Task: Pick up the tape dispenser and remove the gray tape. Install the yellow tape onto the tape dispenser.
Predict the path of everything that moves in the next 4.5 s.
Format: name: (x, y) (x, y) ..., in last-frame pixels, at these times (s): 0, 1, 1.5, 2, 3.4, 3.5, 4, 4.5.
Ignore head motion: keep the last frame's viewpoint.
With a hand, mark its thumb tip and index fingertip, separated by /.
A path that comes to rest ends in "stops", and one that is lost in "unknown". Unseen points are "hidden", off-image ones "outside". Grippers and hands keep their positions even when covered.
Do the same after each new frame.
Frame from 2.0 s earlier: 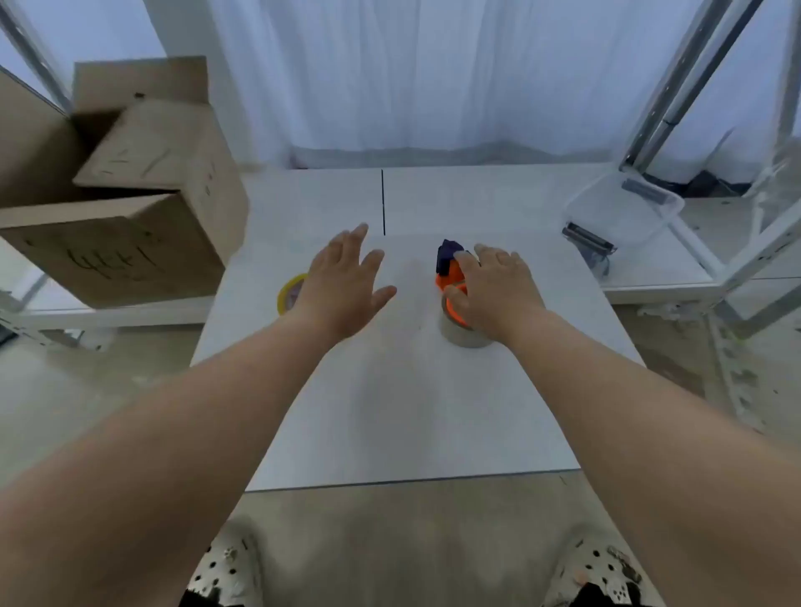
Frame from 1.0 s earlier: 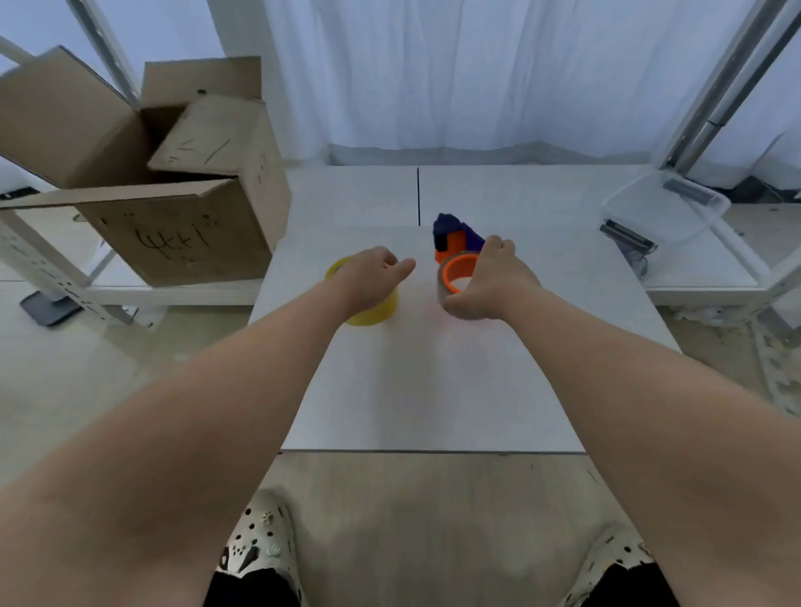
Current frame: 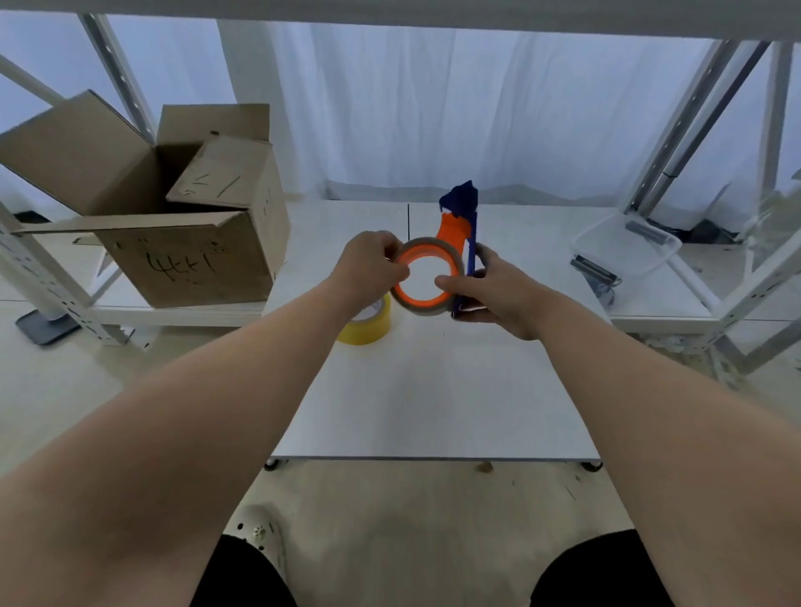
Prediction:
orange and blue tape dispenser: (451, 248) (469, 269) (459, 263) (482, 275) (441, 298) (432, 299) (440, 306) (458, 285)
gray tape roll: (425, 277) (430, 285) (419, 272) (403, 277) (417, 290) stops
yellow tape roll: (364, 319) (364, 319) (364, 319) (364, 319) (363, 309) (361, 310) (361, 304) (392, 242)
left hand: (404, 267)/(403, 258) (442, 304)/(425, 240) (437, 305)/(413, 225) (420, 303)/(396, 238) (369, 307)/(350, 278) (365, 320)/(347, 296) (375, 312)/(366, 311) (393, 225)/(386, 238)
right hand: (437, 285)/(453, 250) (447, 267)/(473, 259) (446, 243)/(464, 242) (476, 248)/(508, 238) (440, 262)/(452, 271) (430, 263)/(446, 269) (436, 267)/(459, 278) (458, 248)/(482, 257)

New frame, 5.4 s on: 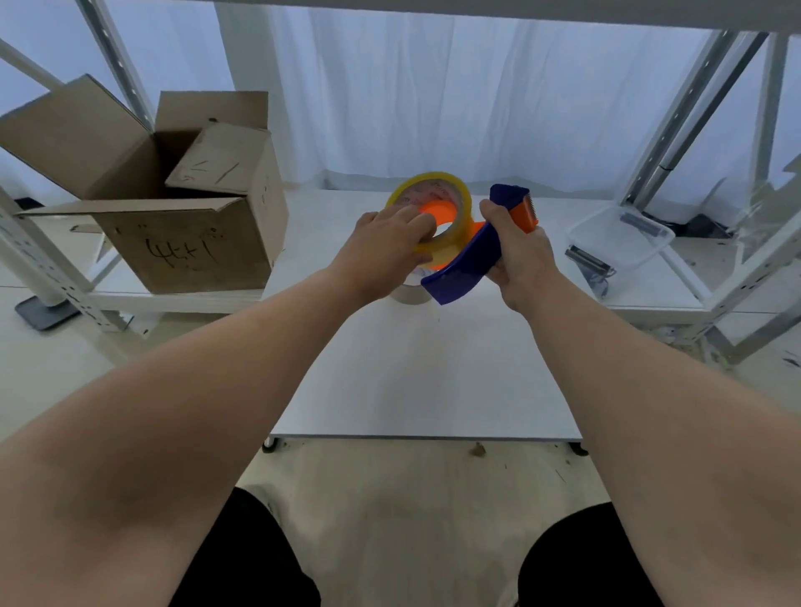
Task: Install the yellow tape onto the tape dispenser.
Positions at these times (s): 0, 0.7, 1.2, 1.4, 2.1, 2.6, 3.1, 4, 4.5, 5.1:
orange and blue tape dispenser: (473, 244) (463, 243) (451, 240) (456, 242) (467, 245) (445, 239) (450, 234) (463, 224) (461, 221) (460, 207)
yellow tape roll: (429, 219) (418, 255) (420, 278) (427, 278) (440, 276) (423, 279) (422, 266) (428, 245) (427, 243) (418, 225)
left hand: (427, 246)/(427, 232) (412, 239)/(397, 219) (418, 215)/(417, 246) (421, 217)/(423, 239) (432, 237)/(422, 222) (424, 223)/(396, 243) (436, 220)/(409, 255) (409, 203)/(409, 228) (409, 199)/(396, 223) (397, 186)/(405, 218)
right hand: (477, 209)/(497, 215) (472, 214)/(474, 223) (439, 219)/(446, 202) (441, 238)/(445, 215) (449, 240)/(471, 222) (425, 250)/(447, 209) (431, 250)/(451, 204) (443, 234)/(469, 190) (441, 233)/(469, 189) (432, 216)/(465, 173)

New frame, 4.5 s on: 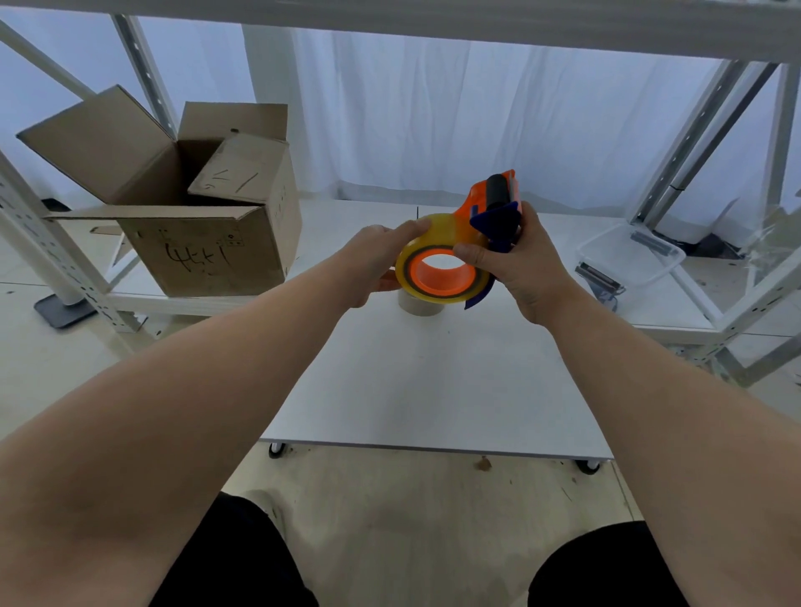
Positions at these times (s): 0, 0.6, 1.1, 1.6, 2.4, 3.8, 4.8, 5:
orange and blue tape dispenser: (476, 238) (475, 225) (468, 233) (478, 220) (461, 227) stops
yellow tape roll: (442, 259) (434, 241) (437, 255) (434, 236) (427, 252) (433, 249) stops
left hand: (426, 216)/(411, 238) (415, 202)/(421, 233) (437, 210)/(418, 241) (409, 198)/(419, 231) (430, 206)/(421, 237) (417, 203)/(417, 235) stops
right hand: (456, 249)/(484, 208) (448, 233)/(480, 192) (444, 247)/(477, 208) (458, 224)/(480, 193) (438, 238)/(471, 204) (446, 236)/(476, 202) (443, 235)/(479, 200) (442, 239)/(480, 207)

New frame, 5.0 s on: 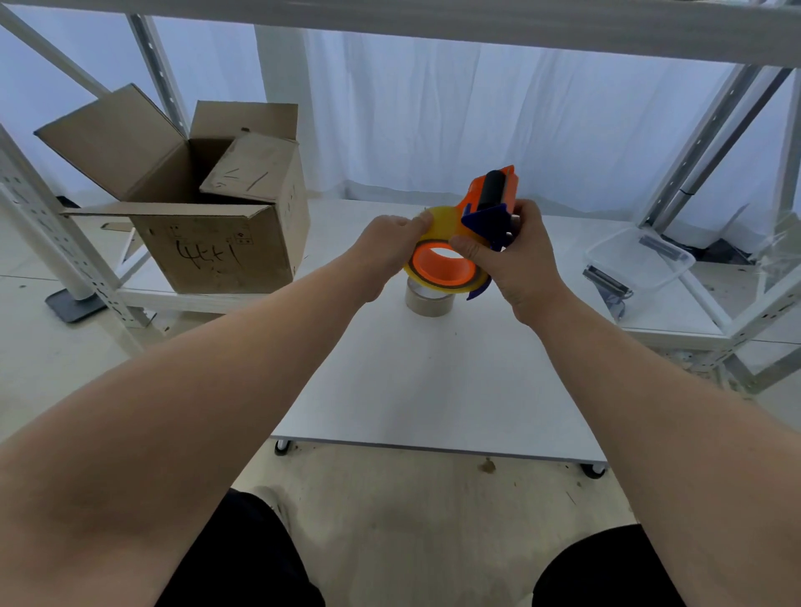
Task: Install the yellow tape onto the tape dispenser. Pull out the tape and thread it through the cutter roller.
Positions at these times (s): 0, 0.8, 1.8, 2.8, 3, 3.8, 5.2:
orange and blue tape dispenser: (474, 230) (481, 242) (497, 250) (488, 244) (493, 230) (453, 268) (434, 277)
yellow tape roll: (444, 252) (452, 270) (480, 288) (470, 285) (467, 265) (428, 258) (416, 259)
left hand: (429, 208)/(431, 235) (438, 234)/(435, 227) (443, 262)/(448, 251) (453, 231)/(452, 230) (461, 239)/(440, 230) (449, 273)/(436, 226) (440, 275)/(432, 230)
right hand: (453, 240)/(492, 208) (468, 236)/(488, 215) (491, 229)/(495, 230) (480, 226)/(483, 226) (489, 210)/(491, 213) (433, 250)/(448, 235) (443, 265)/(435, 262)

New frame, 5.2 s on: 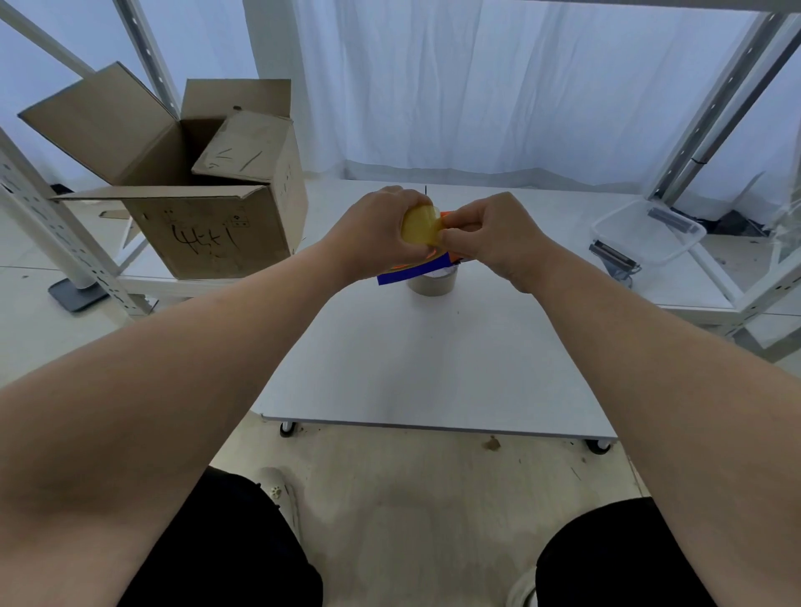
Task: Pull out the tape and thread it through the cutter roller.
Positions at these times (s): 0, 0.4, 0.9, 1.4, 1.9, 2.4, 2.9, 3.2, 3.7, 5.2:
right hand: (441, 239)/(434, 237) (431, 234)/(432, 232) (437, 235)/(433, 234) (429, 234)/(429, 234) (460, 238)/(442, 236) (435, 233)/(433, 238) (439, 231)/(439, 238) (432, 244)/(433, 245) (436, 240)/(429, 244) (423, 219)/(431, 224)

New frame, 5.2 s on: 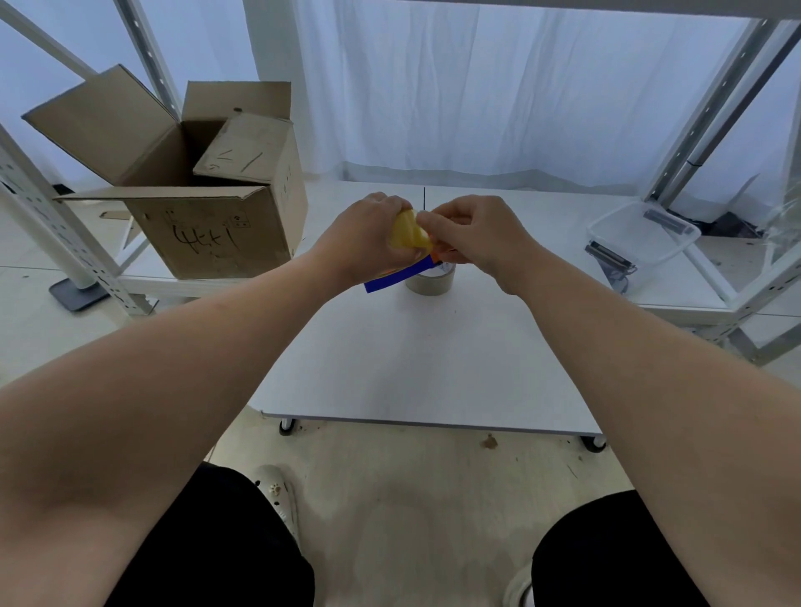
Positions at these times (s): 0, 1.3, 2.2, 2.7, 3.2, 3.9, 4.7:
orange and blue tape dispenser: (422, 257) (426, 255) (435, 262) (435, 270) (439, 283) (421, 272) (428, 262)
yellow tape roll: (402, 235) (406, 238) (415, 244) (413, 247) (408, 260) (395, 254) (406, 250)
left hand: (427, 252)/(412, 206) (430, 258)/(421, 203) (438, 261)/(432, 209) (436, 267)/(418, 202) (428, 274)/(411, 211) (421, 253)/(398, 202) (427, 248)/(425, 212)
right hand: (420, 219)/(429, 224) (445, 219)/(440, 216) (420, 215)/(428, 227) (437, 226)/(424, 208) (438, 223)/(435, 232) (428, 239)/(428, 242) (441, 223)/(444, 235)

